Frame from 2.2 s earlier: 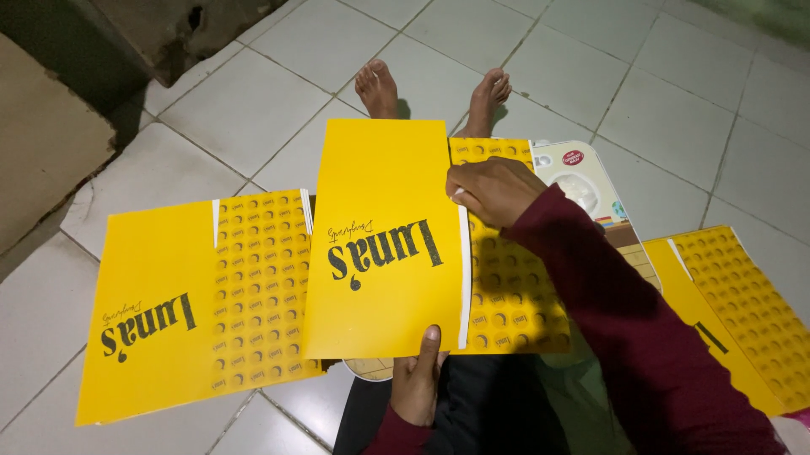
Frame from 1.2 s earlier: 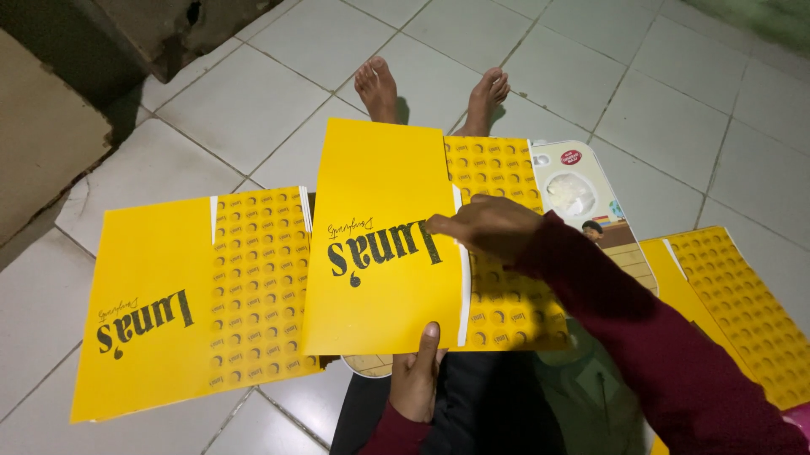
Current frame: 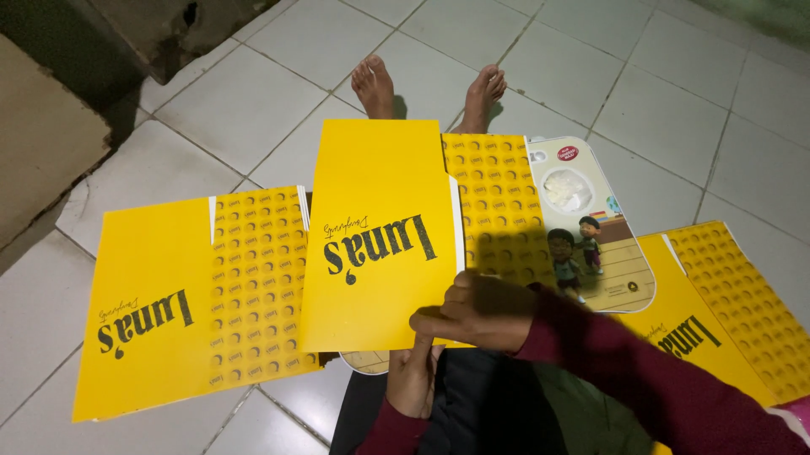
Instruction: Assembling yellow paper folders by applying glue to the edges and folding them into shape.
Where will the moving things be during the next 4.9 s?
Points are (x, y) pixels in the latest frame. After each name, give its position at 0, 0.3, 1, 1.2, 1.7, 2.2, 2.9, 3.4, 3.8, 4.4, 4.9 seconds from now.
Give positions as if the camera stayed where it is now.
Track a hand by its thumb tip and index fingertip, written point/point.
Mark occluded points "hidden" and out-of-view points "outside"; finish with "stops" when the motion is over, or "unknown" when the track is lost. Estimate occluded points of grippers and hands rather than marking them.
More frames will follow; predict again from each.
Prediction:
small white plastic glue bag: hidden hidden (589, 163) (592, 161) (590, 169) (590, 169) (590, 169) (572, 171) (574, 183) stops
left hand: (423, 328)/(430, 309) (427, 334)/(435, 318) (425, 326)/(433, 308) (425, 327)/(432, 308) (426, 326)/(433, 307) (425, 327)/(433, 307) (425, 327)/(433, 308) (423, 327)/(431, 310) (423, 326)/(430, 308) (418, 326)/(423, 306) (411, 335)/(410, 308)
right hand: (442, 323)/(425, 319) (449, 339)/(420, 338) (592, 179)/(591, 162) (597, 161)/(590, 147) (472, 280)/(478, 262) (472, 313)/(459, 293) (480, 326)/(473, 312) (560, 184)/(560, 169) (564, 195)/(577, 198) (603, 266)/(612, 255) (485, 357)/(470, 340)

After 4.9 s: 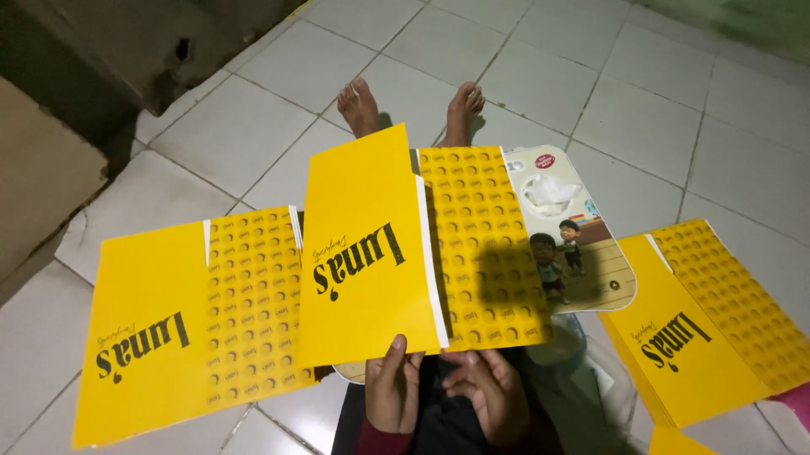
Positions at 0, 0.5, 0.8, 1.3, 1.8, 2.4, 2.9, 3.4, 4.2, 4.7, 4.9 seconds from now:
left hand: (399, 343)/(398, 317) (404, 337)/(411, 326) (408, 340)/(415, 328) (413, 341)/(415, 323) (413, 342)/(415, 325) (413, 338)/(417, 324) (412, 343)/(426, 334) (420, 234)/(427, 223) (430, 245)/(432, 231) stops
right hand: (475, 362)/(460, 346) (496, 357)/(493, 345) (491, 352)/(489, 319) (489, 346)/(487, 313) (489, 346)/(486, 315) (455, 344)/(451, 339) (458, 334)/(454, 330) (452, 336)/(450, 332) stops

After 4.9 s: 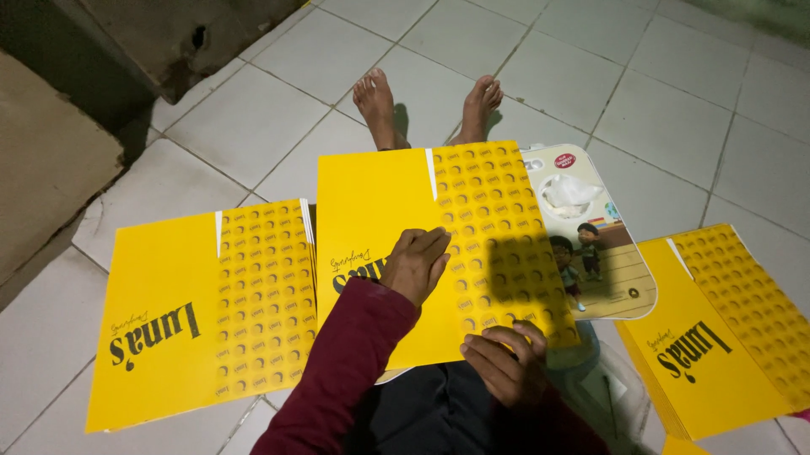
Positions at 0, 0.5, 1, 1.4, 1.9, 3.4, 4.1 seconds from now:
small white plastic glue bag: (572, 191) (572, 191) (572, 191) (572, 191) (572, 191) (566, 162) (560, 167)
crumpled white cloth wad: (563, 202) (563, 202) (563, 202) (563, 202) (563, 202) (569, 207) (450, 298)
left hand: (444, 257)/(449, 238) (447, 262)/(448, 241) (453, 268)/(447, 239) (452, 269)/(447, 240) (458, 285)/(447, 239) (466, 294)/(447, 237) (449, 278)/(442, 235)
right hand: (468, 354)/(463, 346) (467, 357)/(464, 349) (468, 366)/(463, 350) (469, 366)/(461, 352) (467, 361)/(463, 348) (579, 218)/(559, 180) (466, 331)/(448, 316)

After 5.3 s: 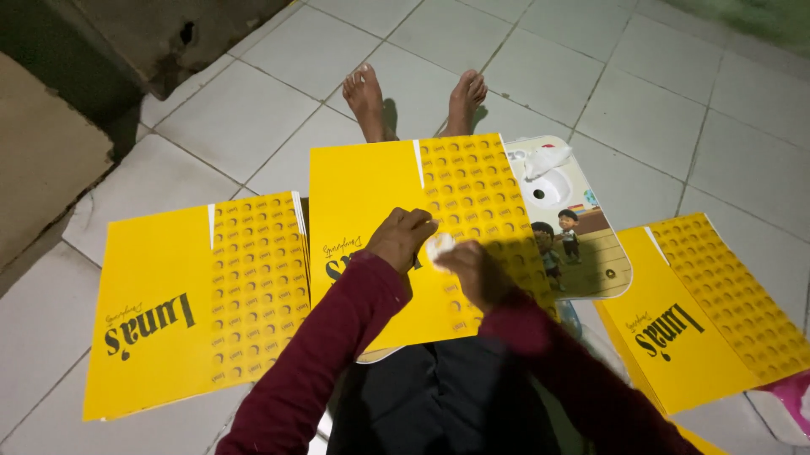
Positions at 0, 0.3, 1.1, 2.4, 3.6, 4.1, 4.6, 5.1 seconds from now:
crumpled white cloth wad: (440, 248) (445, 282) (449, 297) (438, 222) (435, 237) (431, 185) (488, 169) (507, 153)
left hand: (427, 239)/(433, 226) (420, 238)/(435, 225) (417, 233)/(439, 214) (414, 198)/(423, 177) stops
right hand: (447, 264)/(435, 265) (451, 295)/(442, 295) (459, 317)/(443, 311) (445, 243)/(430, 234) (450, 258)/(436, 250) (439, 212)/(423, 204) (489, 156)/(482, 115) (497, 127)/(492, 118)

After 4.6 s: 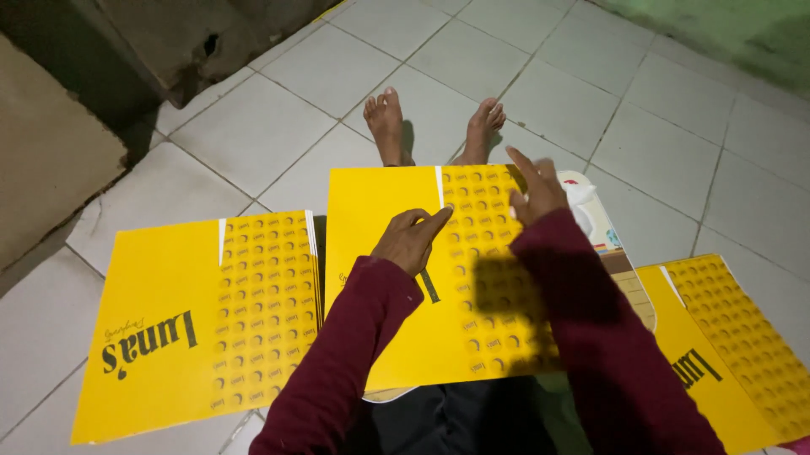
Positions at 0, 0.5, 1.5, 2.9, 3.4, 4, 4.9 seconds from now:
crumpled white cloth wad: (516, 209) (534, 193) (532, 203) (539, 202) (535, 195) (450, 308) (454, 224)
right hand: (516, 194)/(511, 153) (524, 165)/(519, 155) (524, 179)/(528, 172) (528, 178)/(530, 172) (530, 166)/(550, 152) (461, 321)/(454, 314) (463, 235)/(445, 228)

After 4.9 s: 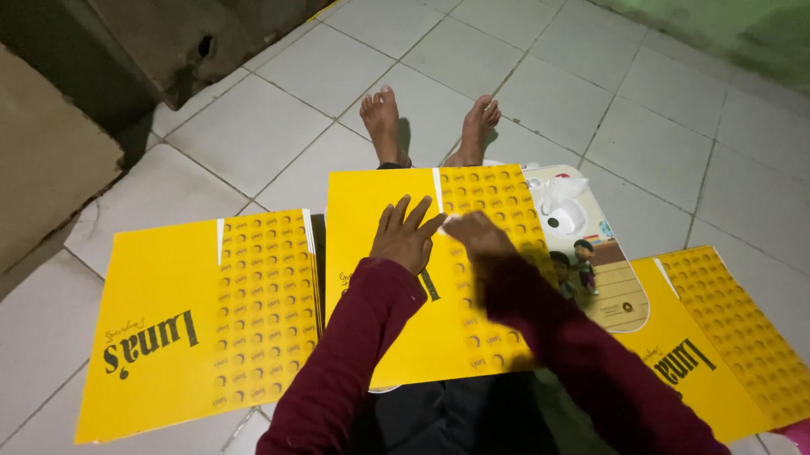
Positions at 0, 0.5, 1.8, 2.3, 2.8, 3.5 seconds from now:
crumpled white cloth wad: (449, 224) (461, 353) (455, 275) (441, 231) (468, 360) (461, 337)
right hand: (458, 235)/(440, 229) (463, 366)/(460, 356) (453, 281)/(443, 277) (458, 245)/(445, 239) (468, 375)/(461, 363) (481, 349)/(452, 332)

